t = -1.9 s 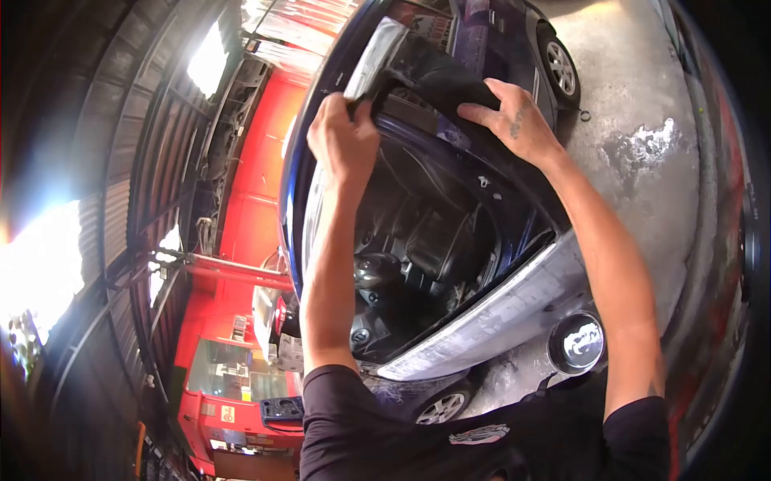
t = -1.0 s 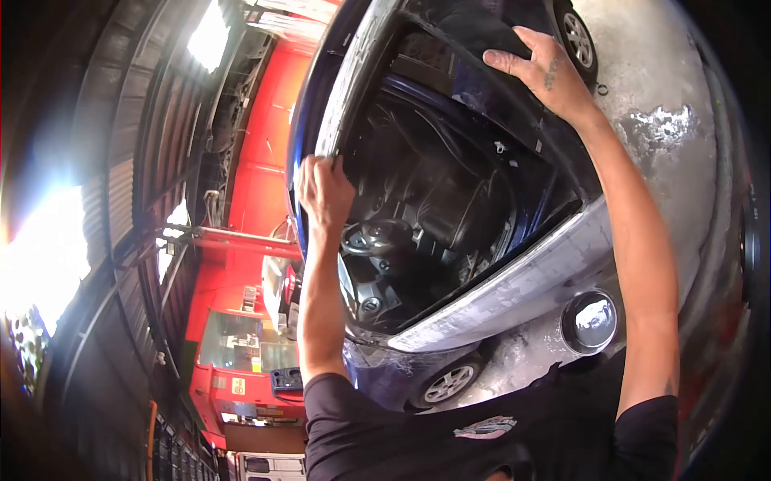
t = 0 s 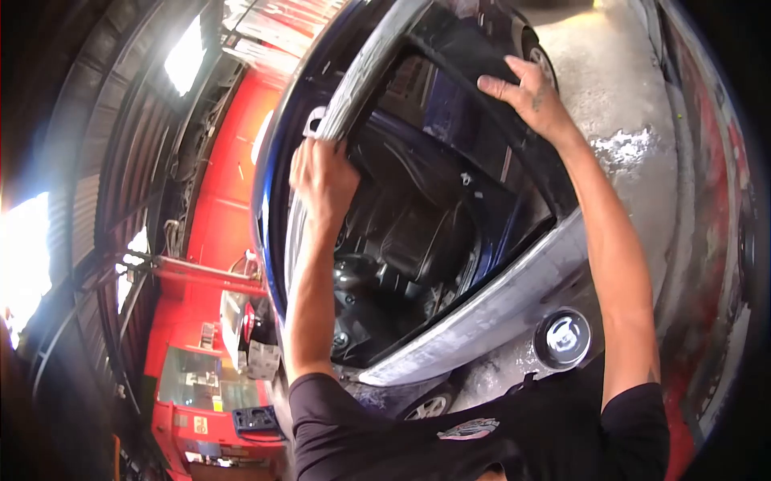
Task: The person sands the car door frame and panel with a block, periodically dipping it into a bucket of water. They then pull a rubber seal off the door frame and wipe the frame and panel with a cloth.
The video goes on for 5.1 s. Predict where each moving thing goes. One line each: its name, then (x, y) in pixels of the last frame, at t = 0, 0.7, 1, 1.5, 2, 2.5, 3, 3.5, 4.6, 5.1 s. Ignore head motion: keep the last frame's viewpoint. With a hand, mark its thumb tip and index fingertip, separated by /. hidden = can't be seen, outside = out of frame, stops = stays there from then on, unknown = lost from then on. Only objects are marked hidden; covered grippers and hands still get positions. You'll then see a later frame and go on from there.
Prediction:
dark sanding block: (323, 150) (344, 91) (337, 113) (324, 139) (296, 210) (289, 236) (290, 225) (353, 71) (410, 307) (382, 326)
left hand: (340, 142)/(334, 147) (367, 91)/(351, 92) (365, 111)/(350, 117) (343, 144)/(337, 146) (315, 210)/(307, 217) (305, 230)/(294, 241) (309, 217)/(296, 227) (383, 68)/(371, 72) (430, 318)/(402, 308) (406, 344)/(377, 326)
right hand: (480, 82)/(504, 65) (483, 86)/(493, 73) (479, 81)/(477, 74) (489, 77)/(486, 65) (490, 68)/(491, 56) (489, 69)/(490, 68) (491, 68)/(489, 59) (473, 80)/(472, 69) (398, 323)/(401, 287) (377, 336)/(375, 317)

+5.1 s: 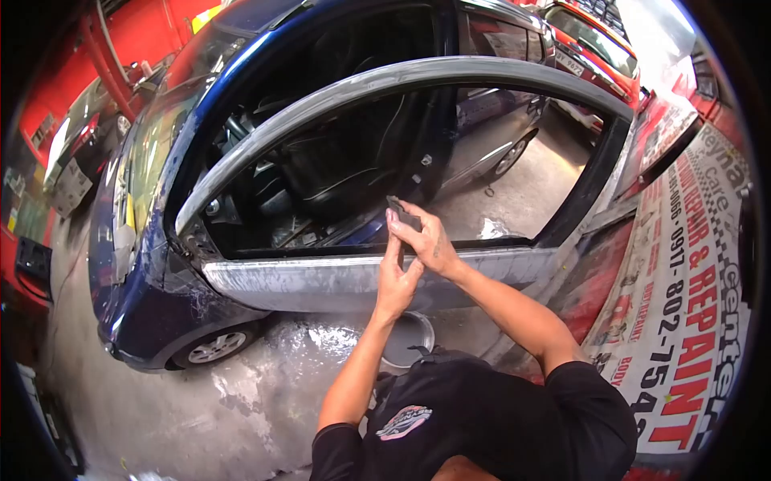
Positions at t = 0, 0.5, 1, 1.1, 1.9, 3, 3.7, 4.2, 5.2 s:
dark sanding block: (404, 218) (470, 84) (398, 88) (307, 116) (355, 105) (210, 190) (374, 332) (407, 339) hidden
left hand: (422, 254)/(389, 214) (363, 242)/(358, 239) (362, 239)/(360, 244) (361, 236)/(360, 242) (357, 238)/(357, 242) (356, 248)/(355, 254) (380, 352)/(375, 347) (402, 342)/(400, 348) (405, 332)/(403, 330)
right hand: (395, 225)/(391, 203) (465, 84)/(461, 74) (395, 89)/(395, 86) (315, 119)/(322, 117) (351, 105)/(334, 103) (209, 194)/(203, 195) (372, 335)/(367, 333) (404, 338)/(405, 334) (403, 339)/(402, 336)

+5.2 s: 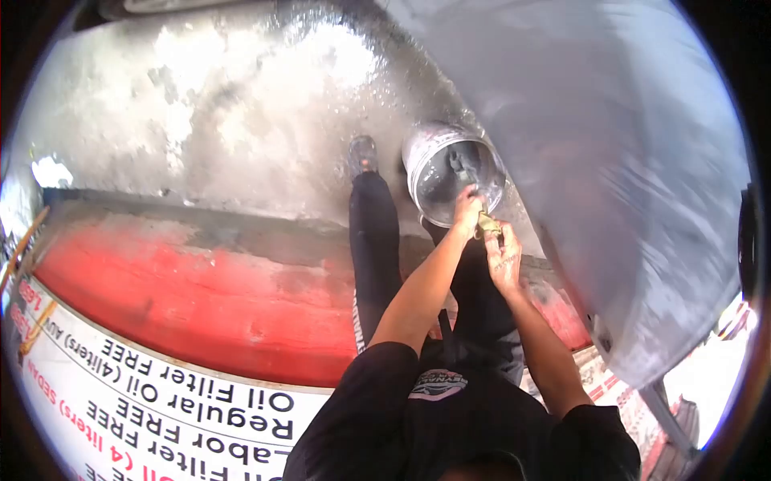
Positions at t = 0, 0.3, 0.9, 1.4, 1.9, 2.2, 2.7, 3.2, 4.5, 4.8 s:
yellow-green cloth: (487, 225) (533, 259) (620, 392) hidden hidden hidden (646, 409) hidden hidden hidden
left hand: (481, 196)/(478, 186) (525, 260)/(532, 238) (622, 411)/(642, 365) (671, 361)/(697, 342) (669, 355)/(691, 335) (671, 353)/(694, 336) (670, 356)/(693, 338) (671, 358)/(693, 340) (697, 329)/(721, 317) (709, 328)/(731, 318)
right hand: (492, 237)/(493, 227) (527, 271)/(548, 230) (615, 395)/(634, 375) unknown

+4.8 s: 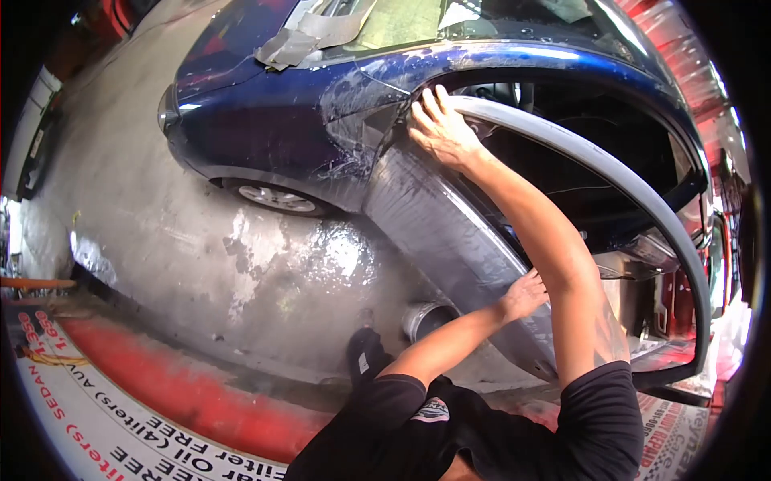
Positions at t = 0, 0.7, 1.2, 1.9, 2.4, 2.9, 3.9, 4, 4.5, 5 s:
yellow-green cloth: (425, 103) (555, 42) (372, 64) (399, 112) (419, 100) (420, 94) (448, 138) (428, 138) (446, 173) (426, 178)
left hand: (546, 303)/(560, 291) (535, 302)/(553, 292) (548, 299)/(560, 277) (536, 300)/(547, 290) (538, 301)/(548, 291) (534, 300)/(544, 289) (539, 293)/(543, 287) (538, 294)/(542, 285) (540, 287)/(548, 276) (539, 285)/(548, 272)
right hand: (427, 140)/(413, 126) (561, 61)/(548, 34) (373, 88)/(353, 64) (411, 144)/(388, 123) (417, 121)/(414, 110) (424, 112)/(418, 105) (456, 164)/(435, 147) (430, 171)/(417, 154) (436, 196)/(427, 181) (433, 200)/(418, 180)

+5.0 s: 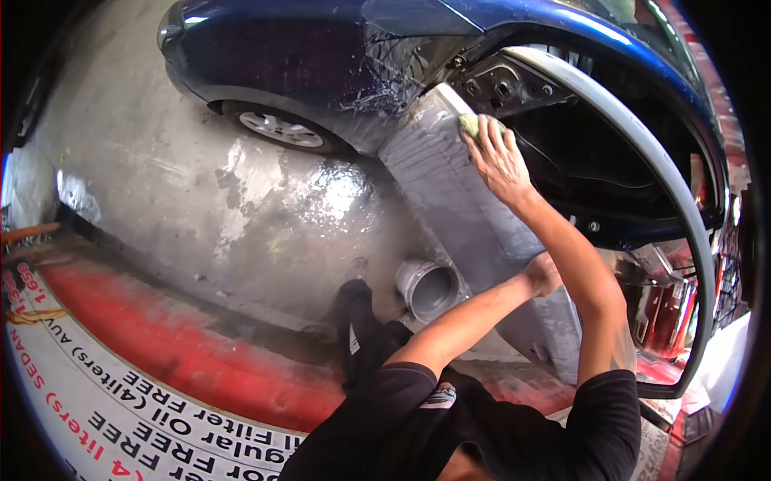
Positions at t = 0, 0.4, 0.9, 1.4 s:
yellow-green cloth: (477, 129) (437, 89) (476, 127) (559, 269)
left hand: (570, 273)/(582, 261) (566, 280)/(580, 262) (555, 295)/(570, 278) (574, 240)/(581, 225)
right hand: (479, 154)/(467, 128) (440, 103)/(439, 86) (478, 140)/(480, 123) (548, 281)/(564, 266)

